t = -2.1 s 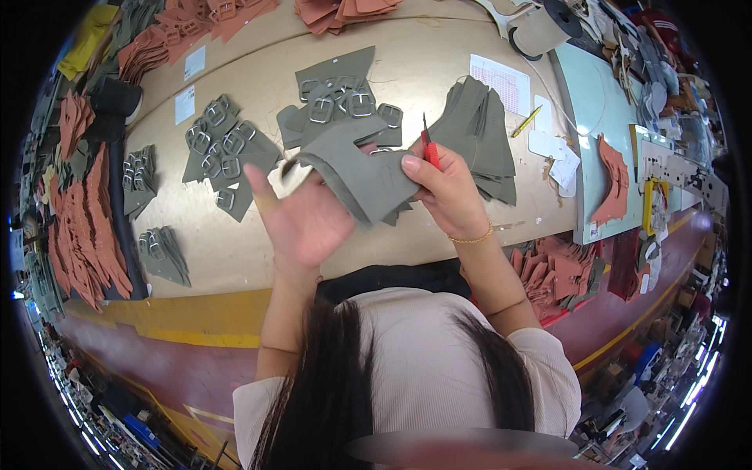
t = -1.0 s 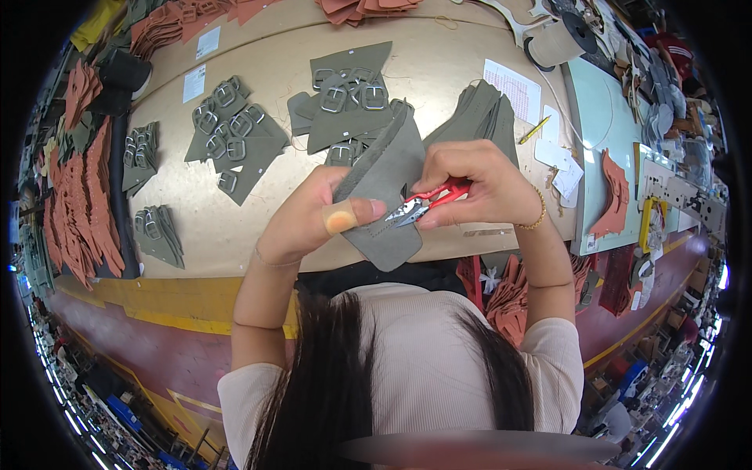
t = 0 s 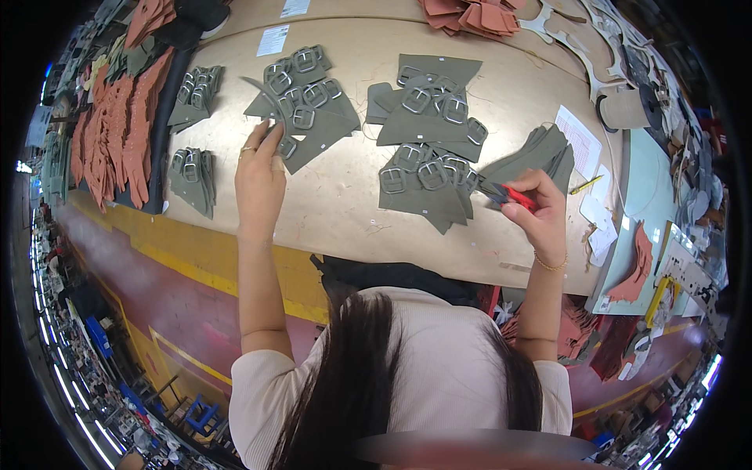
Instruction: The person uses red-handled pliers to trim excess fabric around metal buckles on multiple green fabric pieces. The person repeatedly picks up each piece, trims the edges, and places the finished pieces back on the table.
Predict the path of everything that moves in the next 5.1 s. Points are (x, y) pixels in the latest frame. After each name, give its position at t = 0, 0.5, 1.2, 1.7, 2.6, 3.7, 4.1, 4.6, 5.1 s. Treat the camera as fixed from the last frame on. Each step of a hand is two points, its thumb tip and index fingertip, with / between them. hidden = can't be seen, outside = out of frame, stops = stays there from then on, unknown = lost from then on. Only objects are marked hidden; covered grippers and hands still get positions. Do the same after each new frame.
red-handled thread snips: (510, 195) (501, 197) (452, 216) (456, 217) (458, 217) (531, 166) (538, 166) (483, 202) (485, 200)
green fabric piece with buckles: (277, 117) (309, 136) stops
green fabric piece with buckles: (421, 192) (421, 192) (427, 208) (431, 209) (434, 210) (467, 192) (430, 171) (419, 175) (416, 179)
left hand: (280, 153)/(284, 129) (389, 200)/(371, 166) (418, 222)/(418, 179) (424, 224)/(426, 186) (428, 223)/(429, 186) (387, 152)/(391, 131) (436, 171)/(458, 163) (447, 187)/(442, 151) (450, 194)/(443, 146)
right hand: (499, 209)/(509, 192) (491, 203)/(500, 193) (439, 226)/(461, 214) (443, 227)/(467, 218) (441, 224)/(466, 213) (498, 160)/(498, 171) (506, 173)/(525, 154) (465, 205)/(488, 195) (468, 198)/(489, 193)

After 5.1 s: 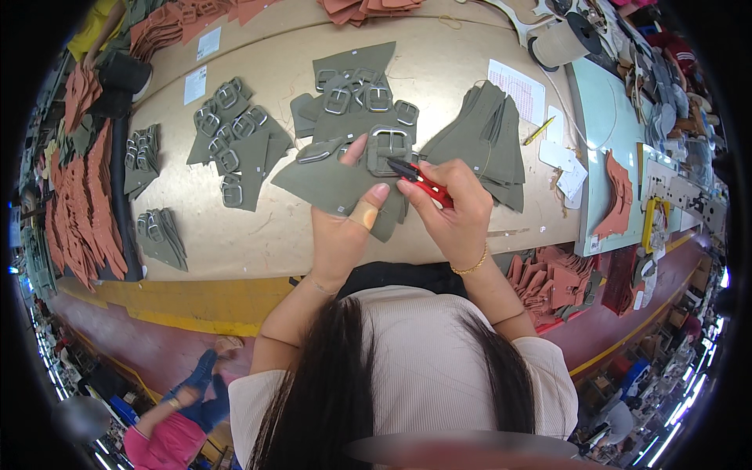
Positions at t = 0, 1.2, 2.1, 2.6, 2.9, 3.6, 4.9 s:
red-handled thread snips: (421, 181) (458, 133) (432, 209) (433, 223) (437, 207) (430, 124) (466, 90)
green fabric piece with buckles: (345, 182) (388, 203) (364, 261) (365, 269) (361, 258) (411, 228) (361, 163)
left hand: (383, 186)/(364, 141) (380, 207)/(383, 175) (373, 235)/(397, 234) (379, 243)/(388, 238) (375, 233)/(386, 230) (338, 155)/(386, 186) (366, 165)/(383, 146)
right hand: (403, 185)/(423, 173) (431, 158)/(440, 123) (447, 241)/(416, 216) (448, 256)/(423, 230) (444, 231)/(426, 206) (413, 141)/(409, 152) (454, 92)/(451, 83)

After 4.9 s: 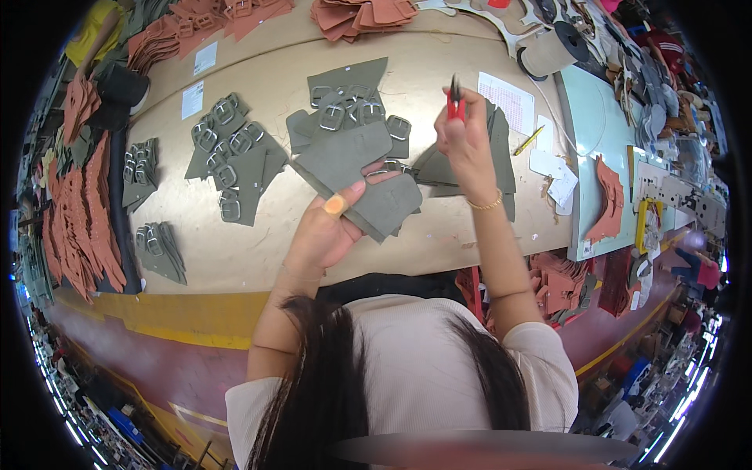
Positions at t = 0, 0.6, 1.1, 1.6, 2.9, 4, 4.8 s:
red-handled thread snips: (456, 106) (415, 188) (417, 188) (448, 174) (454, 182) (533, 380) (552, 387)
green fabric piece with buckles: (356, 179) (333, 172) (334, 170) (355, 174) (340, 193) (254, 194) (254, 194)
green fabric piece with buckles: (367, 192) (367, 192) (367, 192) (367, 192) (367, 192) (367, 192) (354, 206)
left hand: (361, 181)/(376, 161) (359, 193)/(349, 144) (365, 192)/(353, 143) (373, 193)/(368, 149) (325, 184)/(342, 173) (349, 197)/(328, 186) (362, 194)/(344, 154)
right hand: (444, 108)/(441, 99) (395, 198)/(422, 181) (398, 196)/(424, 185) (424, 187)/(445, 165) (448, 203)/(453, 174) (523, 391)/(496, 408) (538, 405)/(521, 408)

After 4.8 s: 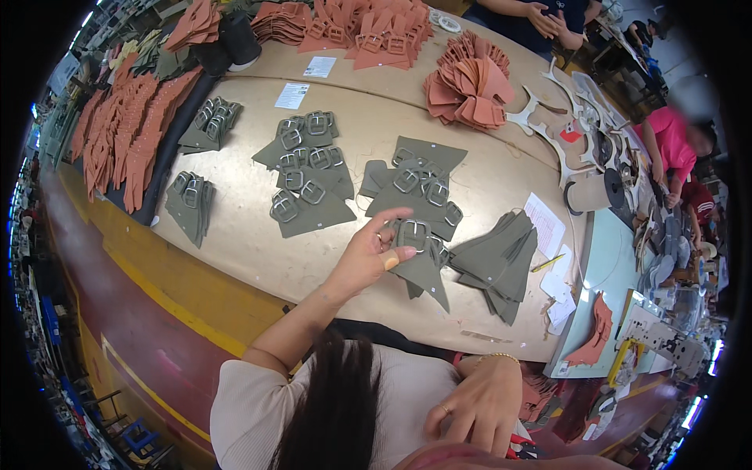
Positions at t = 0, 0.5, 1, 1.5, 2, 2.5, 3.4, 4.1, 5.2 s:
red-handled thread snips: (521, 446) (467, 263) (440, 261) (440, 264) (442, 266) (440, 268) (485, 251) (485, 250) (458, 262)
green fabric piece with buckles: (417, 258) (414, 249) (412, 258) (416, 259) (420, 260) (420, 261) (432, 249) (412, 233) (408, 229)
left hand: (414, 253)/(412, 215) (410, 256)/(408, 211) (411, 267)/(409, 221) (416, 270)/(412, 228) (422, 271)/(417, 233) (418, 272)/(419, 232) (416, 250)/(414, 246) (411, 223)/(419, 227) (423, 246)/(421, 235)
right hand: (507, 458)/(488, 462) (449, 278)/(477, 243) (429, 272)/(451, 260) (427, 271)/(452, 265) (430, 272)/(451, 265) (429, 273)/(450, 268) (460, 236)/(466, 247) (472, 249)/(486, 234) (442, 262)/(465, 257)

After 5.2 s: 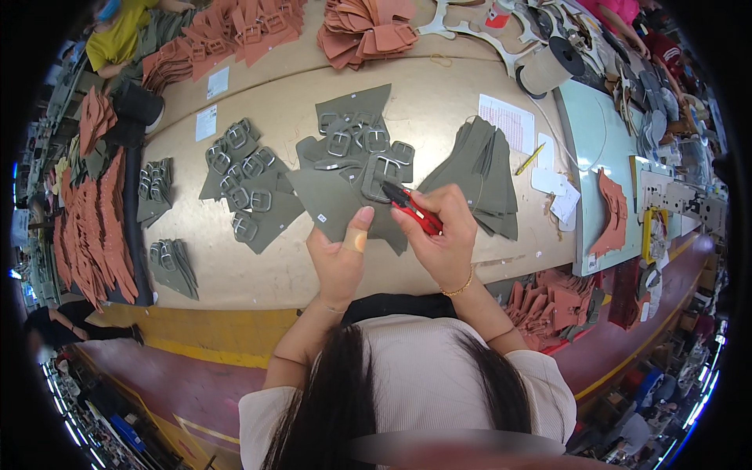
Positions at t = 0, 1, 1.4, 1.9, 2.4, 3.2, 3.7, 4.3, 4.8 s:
red-handled thread snips: (412, 208) (435, 211) (438, 171) (411, 209) (427, 237) (423, 247) (445, 208) (424, 218) (419, 218)
green fabric piece with buckles: (347, 197) (382, 231) (378, 229) (386, 217) (365, 289) (358, 293) (362, 267) (394, 210) (394, 211)
left hand: (366, 209)/(361, 197) (366, 216)/(377, 217) (381, 230)/(382, 203) (373, 224)/(372, 196) (373, 250)/(372, 262) (379, 254)/(379, 272) (369, 227)/(375, 241) (370, 225)/(374, 206) (379, 233)/(377, 215)
right hand: (397, 214)/(417, 199) (413, 223)/(416, 202) (412, 182)/(431, 162) (397, 225)/(410, 194) (439, 253)/(422, 222) (431, 259)/(418, 236) (432, 249)/(409, 187) (400, 234)/(431, 209) (399, 233)/(428, 213)

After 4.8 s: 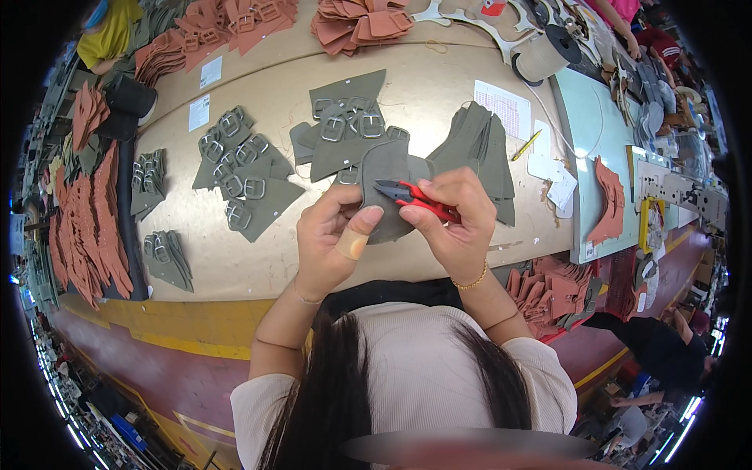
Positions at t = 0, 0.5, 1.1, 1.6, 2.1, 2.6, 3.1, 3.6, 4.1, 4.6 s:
red-handled thread snips: (416, 199) (425, 196) (425, 196) (473, 176) (464, 126) (441, 185) (426, 211) (429, 205) (456, 166) (448, 185)
green fabric piece with buckles: (390, 192) (394, 194) (398, 196) (399, 204) (375, 141) (375, 208) (384, 210) (379, 219) (250, 216) (254, 210)
left hand: (374, 214)/(372, 196) (375, 211)/(374, 197) (379, 214)/(377, 198) (373, 204)/(377, 195) (383, 196)/(393, 162) (369, 195)/(381, 213) (380, 204)/(388, 227) (378, 210)/(386, 228) (276, 243)/(259, 215) (353, 189)/(333, 186)
right hand: (396, 214)/(425, 194) (405, 211)/(435, 191) (405, 211)/(434, 191) (443, 191)/(466, 156) (437, 129)/(421, 140) (440, 208)/(436, 173) (431, 241)/(421, 203) (426, 225)/(427, 194) (445, 181)/(449, 164) (437, 191)/(442, 180)

